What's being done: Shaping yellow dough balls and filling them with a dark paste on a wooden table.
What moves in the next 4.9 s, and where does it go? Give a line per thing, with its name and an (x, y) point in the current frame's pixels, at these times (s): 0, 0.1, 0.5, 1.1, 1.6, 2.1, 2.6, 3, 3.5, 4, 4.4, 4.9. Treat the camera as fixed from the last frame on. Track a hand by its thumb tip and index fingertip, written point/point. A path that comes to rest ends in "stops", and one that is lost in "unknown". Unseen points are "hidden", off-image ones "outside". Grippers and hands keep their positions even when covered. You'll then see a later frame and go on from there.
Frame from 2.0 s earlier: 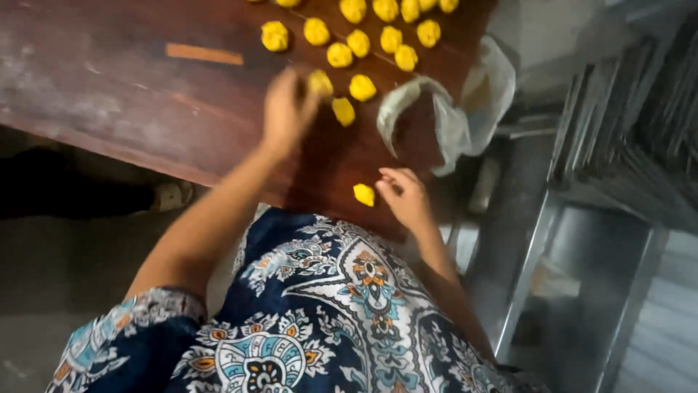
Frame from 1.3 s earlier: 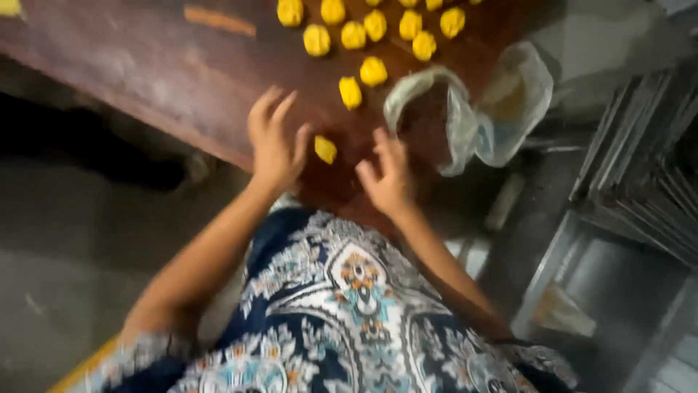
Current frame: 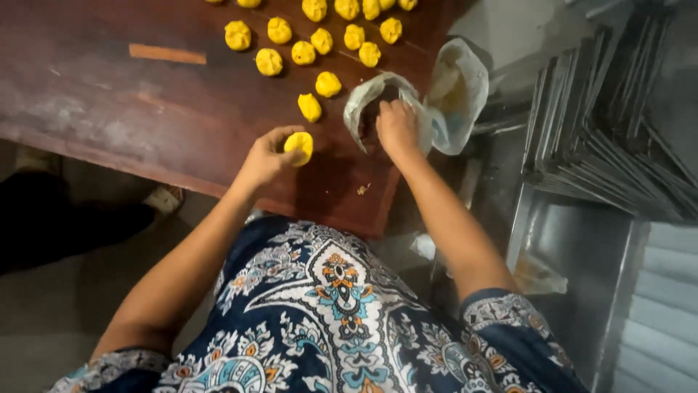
yellow dough ball: (299, 147) (300, 148) (308, 137) (342, 148) (317, 155) (306, 152) (306, 161) (300, 158) (318, 157) (309, 150) (407, 61) (430, 55)
yellow dough ball: (310, 107) (310, 107) (310, 107) (310, 107) (310, 107) (310, 107) (310, 107) (310, 107) (310, 107) (310, 107) (310, 107) (305, 129)
left hand: (301, 151)/(302, 132) (302, 147)/(304, 136) (299, 135)/(304, 122) (327, 161)/(328, 141) (311, 155)/(309, 141) (303, 169)/(299, 139) (296, 175)/(302, 141) (298, 171)/(296, 157) (291, 149)/(284, 126) (243, 145)/(231, 124) (294, 141)/(292, 114) (309, 140)/(309, 114)
right hand: (378, 119)/(382, 105) (377, 118)/(381, 109) (339, 137)/(334, 126) (343, 157)/(344, 147) (323, 163)/(323, 147) (319, 163)/(317, 142) (314, 170)/(313, 151) (305, 168)/(304, 161) (314, 130)/(324, 101) (305, 158)/(303, 132) (411, 68)/(417, 55) (450, 142)/(451, 134)

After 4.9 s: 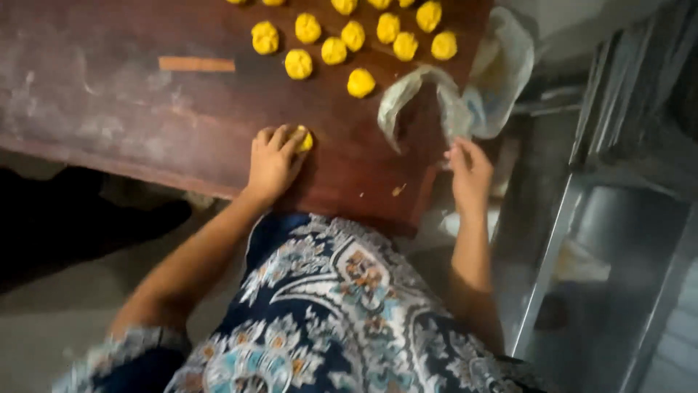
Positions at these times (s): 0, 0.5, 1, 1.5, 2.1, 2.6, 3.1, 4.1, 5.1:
yellow dough ball: (303, 139) (295, 134) (299, 142) (313, 152) (374, 146) (347, 151) (325, 169) (347, 127) (388, 54)
yellow dough ball: (361, 83) (361, 83) (361, 83) (361, 83) (361, 83) (361, 83) (361, 83) (361, 83) (342, 140)
left hand: (309, 149)/(308, 123) (359, 126)/(362, 96) (299, 146)/(302, 129) (316, 152)/(308, 141) (364, 144)/(372, 132) (337, 166)/(335, 138) (309, 176)/(313, 155) (282, 149)/(280, 130) (367, 154)/(368, 122)
right hand: (458, 146)/(458, 137) (443, 152)/(449, 139) (399, 128)/(411, 108) (406, 121)/(412, 112) (383, 152)/(386, 134) (348, 177)/(349, 147) (323, 183)/(326, 155) (350, 142)/(356, 126) (452, 172)/(454, 161)

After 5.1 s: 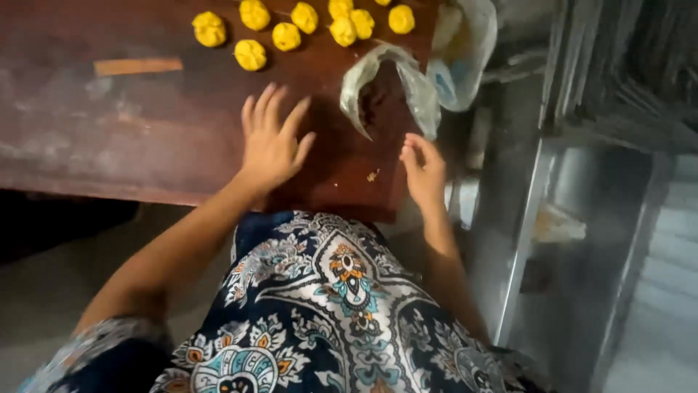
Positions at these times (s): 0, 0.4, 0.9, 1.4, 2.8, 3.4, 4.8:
yellow dough ball: (289, 131) (285, 154) (282, 146) (314, 127) (295, 150) (298, 155) (286, 77)
left hand: (311, 140)/(306, 105) (300, 109)/(297, 83) (279, 142)/(271, 132) (297, 116)/(305, 114) (282, 153)/(277, 143) (286, 162)/(287, 149) (236, 161)/(230, 141)
right hand: (406, 150)/(408, 139) (380, 114)/(389, 99) (362, 98)/(368, 93) (335, 128)/(332, 112) (298, 157)/(291, 138) (300, 159)/(299, 151) (286, 136)/(289, 100)

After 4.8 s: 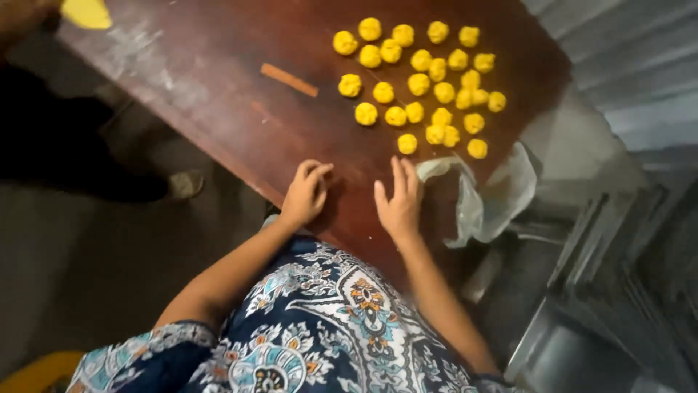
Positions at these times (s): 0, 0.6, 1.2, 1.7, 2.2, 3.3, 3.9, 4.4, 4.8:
clump of yellow dough pieces: hidden hidden outside outside (264, 137) (264, 137) (305, 152) (298, 113) (314, 138)
yellow dough piece: hidden hidden hidden hidden hidden (196, 66) (254, 76) stops
yellow dough piece: hidden hidden hidden hidden hidden (311, 144) (335, 159) (333, 167) (342, 196)
left hand: (323, 186)/(329, 169) (216, 16)/outside outside (223, 14)/outside (264, 109)/(262, 73) (277, 136)/(267, 99) (306, 164)/(312, 140) (291, 123)/(288, 112) (303, 140)/(313, 122)
right hand: (377, 185)/(396, 160) (337, 186)/(342, 166) (344, 217)/(353, 205) (342, 205)/(345, 196) (353, 197)/(356, 187) (312, 153)/(323, 143) (428, 190)/(431, 176) (333, 172)/(339, 160) (344, 171)/(360, 142)

